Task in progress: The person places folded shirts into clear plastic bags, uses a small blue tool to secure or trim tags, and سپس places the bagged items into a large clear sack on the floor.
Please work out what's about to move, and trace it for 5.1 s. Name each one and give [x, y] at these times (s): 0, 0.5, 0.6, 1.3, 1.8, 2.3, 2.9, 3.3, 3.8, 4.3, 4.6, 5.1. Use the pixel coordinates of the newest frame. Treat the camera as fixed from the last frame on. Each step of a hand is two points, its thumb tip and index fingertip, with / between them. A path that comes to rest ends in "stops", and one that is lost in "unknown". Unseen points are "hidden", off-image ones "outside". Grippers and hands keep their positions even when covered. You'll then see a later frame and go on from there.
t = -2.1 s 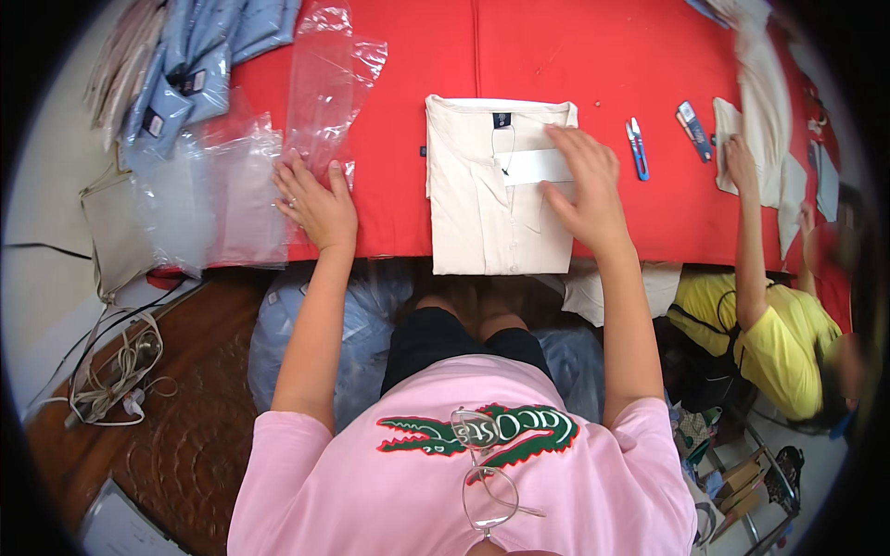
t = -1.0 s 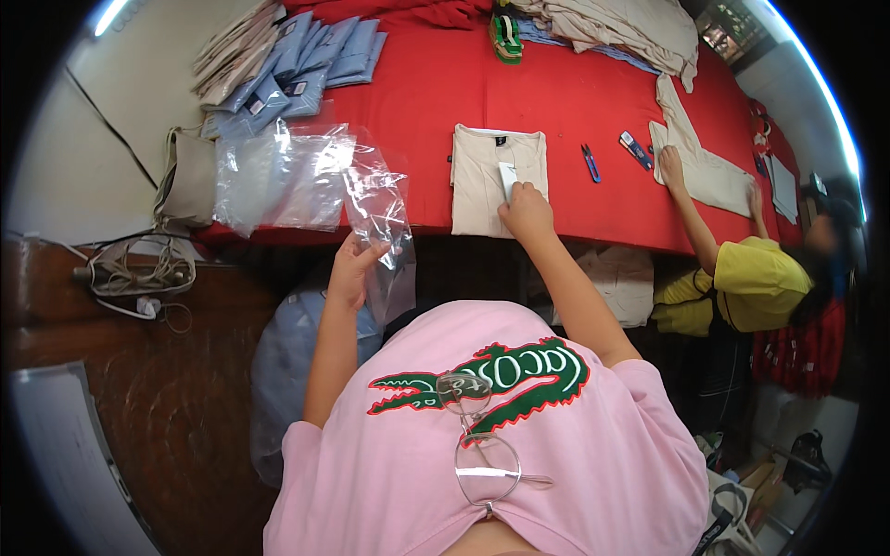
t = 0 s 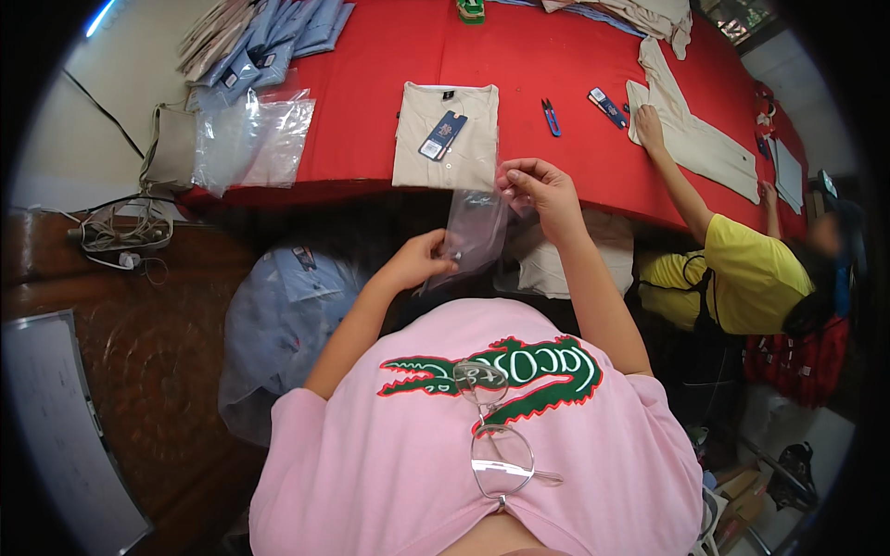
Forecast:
small clear plastic bag: [474, 234] [516, 204] [519, 209] [488, 204] [471, 216] [456, 235] [443, 195] [443, 190] [445, 178] [455, 186] [455, 176] [448, 177]
left hand: [452, 269]/[459, 242] [507, 214]/[502, 177] [495, 203]/[499, 177] [477, 170]/[474, 177] [411, 177]/[424, 192] [433, 223]/[433, 242] [402, 202]/[404, 203] [394, 173]/[393, 179] [401, 148]/[396, 147] [477, 106]/[467, 79] [483, 112]/[480, 91] [432, 138]/[430, 129]
right hand: [513, 170]/[506, 164] [533, 193]/[519, 182] [545, 191]/[528, 181] [559, 194]/[555, 184] [508, 192]/[507, 197] [489, 221]/[495, 229] [491, 172]/[489, 169] [489, 169]/[491, 166] [490, 151]/[497, 152] [494, 155]/[493, 150] [490, 139]/[490, 136] [494, 144]/[489, 132]

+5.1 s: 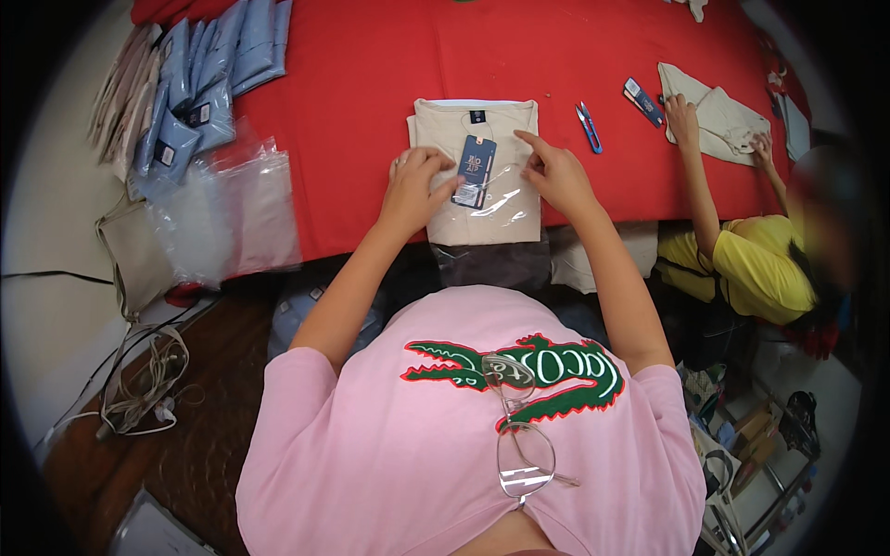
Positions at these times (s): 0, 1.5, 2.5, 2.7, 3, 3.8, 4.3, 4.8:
folded beige shirt with hang tag: [478, 172] [477, 171] [477, 174] [477, 172] [479, 175] outside [433, 117] [432, 110]
small clear plastic bag: [487, 222] [480, 203] [474, 198] [476, 193] [478, 191] outside [440, 134] [437, 130]
left hand: [458, 177]/[451, 162] [434, 151]/[433, 145] [436, 138]/[431, 133] [435, 132]/[429, 131] [431, 121]/[426, 124] [347, 62]/[337, 53] [415, 225]/[412, 203] [420, 169]/[422, 128]
right hand: [531, 171]/[521, 152] [516, 143]/[516, 139] [488, 145]/[496, 145] [522, 158]/[526, 149] [520, 130]/[524, 128] [585, 38]/[587, 26] [501, 233]/[496, 218] [479, 222]/[468, 192]

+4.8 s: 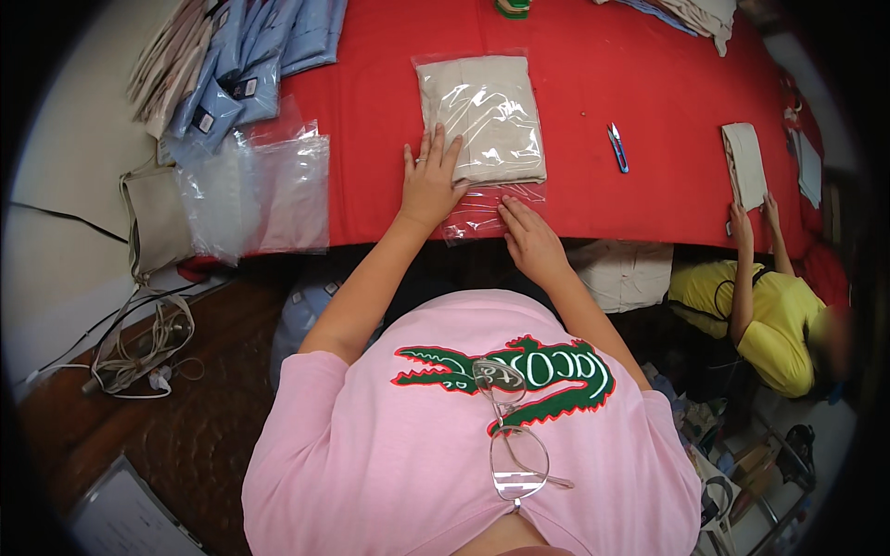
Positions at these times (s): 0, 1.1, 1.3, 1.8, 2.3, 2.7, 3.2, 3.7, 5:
small clear plastic bag: [484, 139] [484, 139] [484, 139] [484, 139] [484, 139] [484, 139] [481, 143] [481, 120] [479, 119]
left hand: [456, 176]/[464, 137] [480, 119]/[479, 87] [482, 120]/[481, 87] [482, 152]/[482, 108] [488, 188]/[515, 162] [481, 194]/[492, 148] [440, 246]/[458, 218] [429, 149]/[438, 156] [487, 118]/[484, 82]
right hand: [507, 236]/[500, 205] [467, 122]/[483, 86] [468, 120]/[490, 85] [510, 115]/[529, 86] [487, 259]/[491, 217] [504, 255]/[505, 215] [541, 245]/[538, 232] [545, 141]/[544, 142] [491, 128]/[498, 93]

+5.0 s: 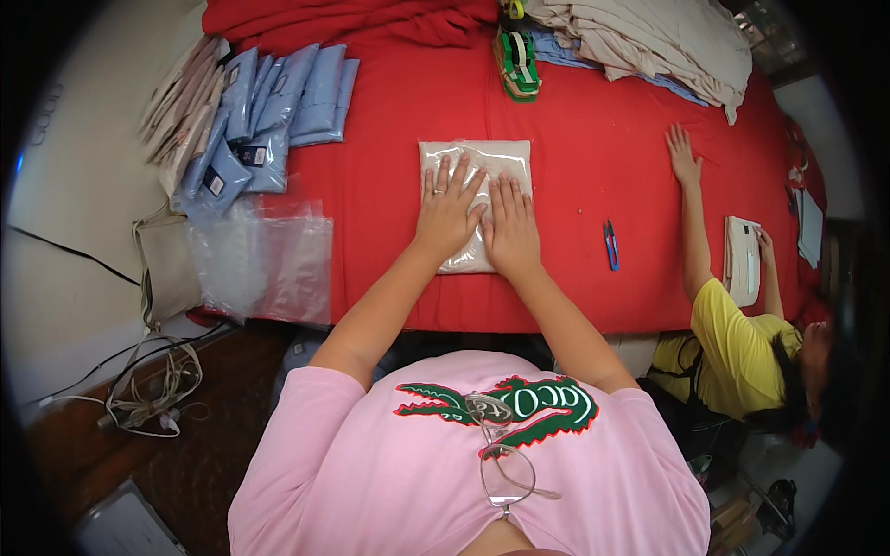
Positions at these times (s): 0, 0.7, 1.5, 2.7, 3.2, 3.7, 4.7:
folded beige shirt with hang tag: [476, 204] [473, 207] [462, 251] [142, 82] [190, 76] [144, 103] hidden
small clear plastic bag: [476, 207] [474, 209] [462, 253] [141, 87] [189, 77] [145, 104] hidden
left hand: [483, 205]/[483, 170] [439, 229]/[408, 210] [442, 287]/[475, 287] [123, 116]/[125, 105] [176, 101]/[183, 100] [129, 188]/[130, 182] [461, 446]/[446, 439]
right hand: [487, 217]/[495, 181] [515, 222]/[525, 208] [485, 216]/[477, 183] unknown

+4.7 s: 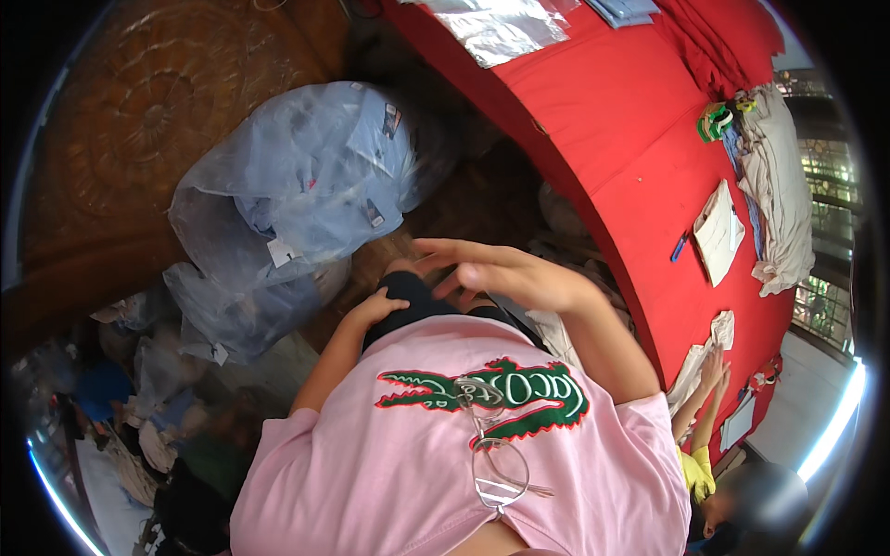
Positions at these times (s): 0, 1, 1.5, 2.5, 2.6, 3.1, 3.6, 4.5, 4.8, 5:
large clear plastic sack: hidden hidden hidden [477, 107] [483, 107] [470, 104] [434, 124] [455, 222] [484, 192] [560, 216]
left hand: [410, 303]/[387, 290] [404, 316]/[386, 310] [405, 304]/[391, 301] [391, 299]/[380, 296] [387, 311]/[378, 307] [349, 357]/[349, 358] [348, 213]/[352, 215] [418, 257]/[429, 223] [516, 229]/[531, 179] [532, 143]/[549, 128]
right hand: [459, 271]/[424, 248] [466, 329]/[500, 298] [472, 205]/[487, 194] [493, 152]/[497, 152] [502, 142]/[505, 140] [483, 133]/[478, 136] [396, 231]/[398, 241] [474, 291]/[463, 280] [563, 201]/[545, 172] [686, 272]/[684, 244]

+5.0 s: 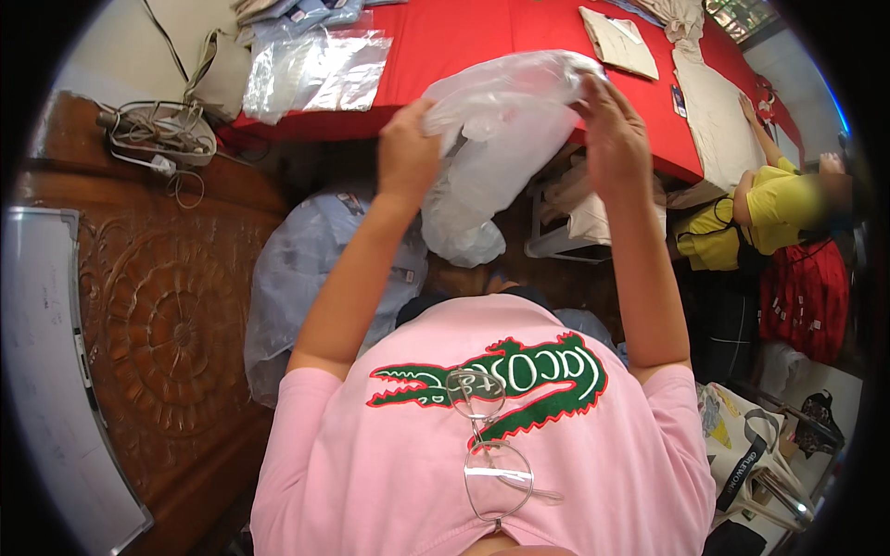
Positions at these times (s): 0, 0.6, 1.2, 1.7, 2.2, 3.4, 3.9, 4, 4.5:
large clear plastic sack: [494, 139] [577, 156] [554, 161] [489, 227] [501, 221] [568, 106] [556, 142] [545, 154] [500, 191]
left hand: [434, 120]/[434, 102] [535, 192]/[536, 182] [458, 146]/[472, 139] [346, 281]/[342, 229] [512, 155]/[514, 157] [292, 15]/[304, 31] [267, 67]/[249, 39] [213, 73]/[214, 55] [305, 118]/[335, 118]
right hand: [588, 81]/[570, 69] [677, 127]/[619, 114] [569, 284]/[553, 226] [635, 298]/[626, 283] [599, 351]/[607, 330] [750, 316]/[760, 296] [774, 275]/[782, 278] [779, 275]/[782, 277] [725, 252]/[718, 242]

